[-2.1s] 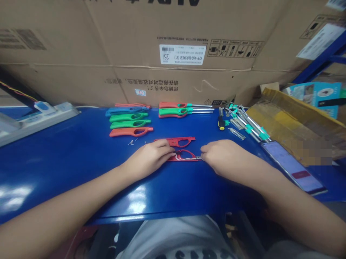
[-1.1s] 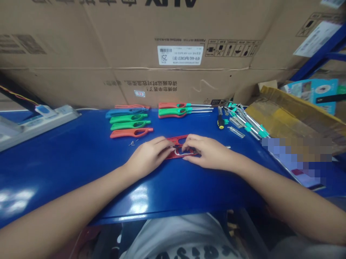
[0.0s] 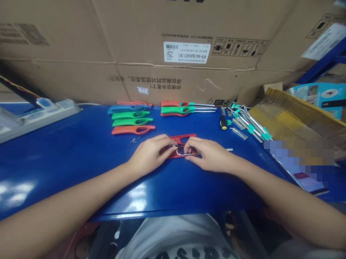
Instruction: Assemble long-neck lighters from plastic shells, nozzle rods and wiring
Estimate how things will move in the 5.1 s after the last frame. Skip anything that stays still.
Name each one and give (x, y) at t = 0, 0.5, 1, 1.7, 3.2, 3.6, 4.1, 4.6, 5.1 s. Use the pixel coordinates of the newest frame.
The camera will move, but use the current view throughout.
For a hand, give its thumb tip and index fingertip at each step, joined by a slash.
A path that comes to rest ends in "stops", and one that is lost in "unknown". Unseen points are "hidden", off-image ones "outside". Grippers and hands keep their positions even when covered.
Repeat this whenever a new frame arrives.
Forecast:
left hand: (175, 148)/(177, 147) (175, 148)/(177, 147) (175, 148)/(177, 147) (175, 148)/(177, 147) (175, 148)/(177, 147) (173, 152)/(177, 151) (169, 157)/(176, 153) (171, 156)/(177, 147) (169, 158)/(178, 149)
right hand: (189, 158)/(187, 155) (188, 157)/(187, 155) (188, 157)/(188, 155) (188, 158)/(187, 155) (185, 156)/(185, 155) (186, 158)/(184, 155) (185, 151)/(188, 150) (184, 155)/(184, 152) (186, 149)/(185, 151)

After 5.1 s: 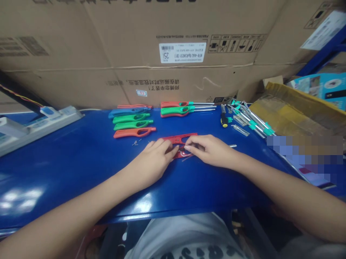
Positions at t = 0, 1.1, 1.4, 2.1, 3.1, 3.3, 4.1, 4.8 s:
metal nozzle rod with teal collar: (232, 146) (236, 146) (236, 147) (229, 140) (226, 139) stops
left hand: (171, 158)/(180, 150) (181, 160)/(187, 155) (180, 160)/(185, 158) (175, 161)/(186, 160) (169, 164)/(186, 157) stops
right hand: (187, 149)/(186, 151) (190, 149)/(192, 151) (187, 151)/(191, 153) (193, 157)/(191, 157) (194, 156)/(191, 157) (190, 154)/(191, 156) stops

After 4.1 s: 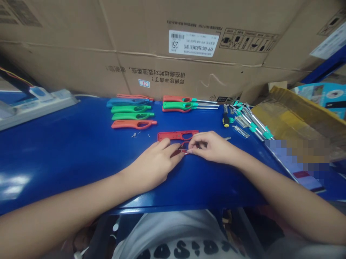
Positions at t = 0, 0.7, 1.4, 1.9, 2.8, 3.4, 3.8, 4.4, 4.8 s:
left hand: (167, 162)/(183, 155) (168, 161)/(183, 154) (170, 159)/(184, 153) (169, 159)/(185, 152) (169, 157)/(187, 151) (170, 159)/(189, 152) (170, 160)/(189, 153) (172, 160)/(189, 153) (174, 159)/(191, 154)
right hand: (189, 150)/(191, 152) (189, 151)/(190, 152) (190, 153)/(190, 154) (192, 155)/(187, 154) (196, 154)/(193, 152) (196, 152)/(193, 152) stops

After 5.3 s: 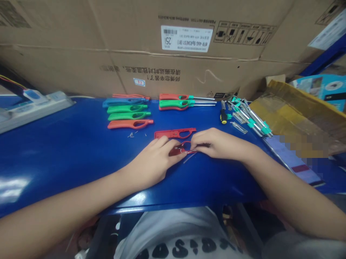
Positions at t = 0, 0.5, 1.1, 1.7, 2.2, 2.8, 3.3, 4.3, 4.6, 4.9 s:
small teal plastic trigger: (229, 116) (229, 116) (229, 116) (229, 116) (229, 116) (230, 113) (231, 117) (205, 125) (201, 124) (190, 143)
left hand: (171, 158)/(189, 152) (171, 159)/(190, 153) (169, 159)/(189, 154) (170, 157)/(186, 153) (170, 156)/(183, 152) (170, 153)/(181, 150) (168, 153)/(176, 149) (174, 151)/(179, 146) (175, 153)/(180, 144) (176, 154)/(181, 147)
right hand: (195, 149)/(194, 155) (195, 150)/(194, 156) (197, 152)/(193, 156) (197, 150)/(193, 152) (243, 121)/(236, 115) (232, 115)/(228, 112) (235, 118)/(228, 115) (205, 126)/(205, 126) (205, 128)/(205, 129) (197, 144)/(196, 147)

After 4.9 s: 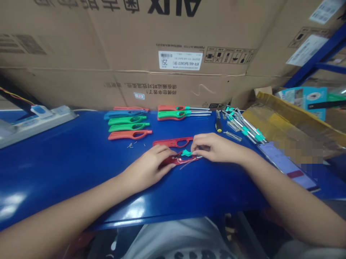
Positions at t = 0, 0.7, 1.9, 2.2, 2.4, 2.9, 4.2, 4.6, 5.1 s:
small teal plastic trigger: (187, 153) (183, 156) (181, 162) (180, 163) (180, 164) (180, 163) (178, 166) (177, 165) (177, 162)
right hand: (195, 153)/(193, 156) (193, 154)/(192, 159) (187, 165)/(190, 166) (187, 165)/(189, 166) (187, 165)/(191, 167) (188, 166)/(188, 163) (188, 166)/(191, 169) (185, 168)/(188, 168) (195, 161)/(195, 160)

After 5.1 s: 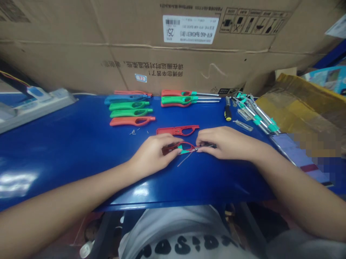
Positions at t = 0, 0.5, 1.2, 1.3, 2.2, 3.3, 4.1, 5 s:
red lighter shell half with wiring: (175, 149) (176, 148) (181, 143) (181, 143) (182, 142) (179, 146) stops
small teal plastic trigger: (183, 150) (184, 149) (190, 141) stops
clear plastic gas tank: (244, 125) (244, 125) (244, 125) (244, 125) (225, 119) (178, 135) (180, 141) (180, 143)
left hand: (180, 150)/(185, 143) (181, 148)/(186, 141) (177, 151)/(183, 140) (176, 150)/(183, 142) (180, 146)/(187, 130) (176, 131)/(177, 143) (181, 142)/(182, 146) (182, 143)/(183, 147)
right hand: (201, 150)/(200, 149) (200, 148)/(202, 148) (203, 142)/(210, 142) (203, 141)/(210, 142) (222, 115)/(219, 114) (192, 146)/(190, 148) stops

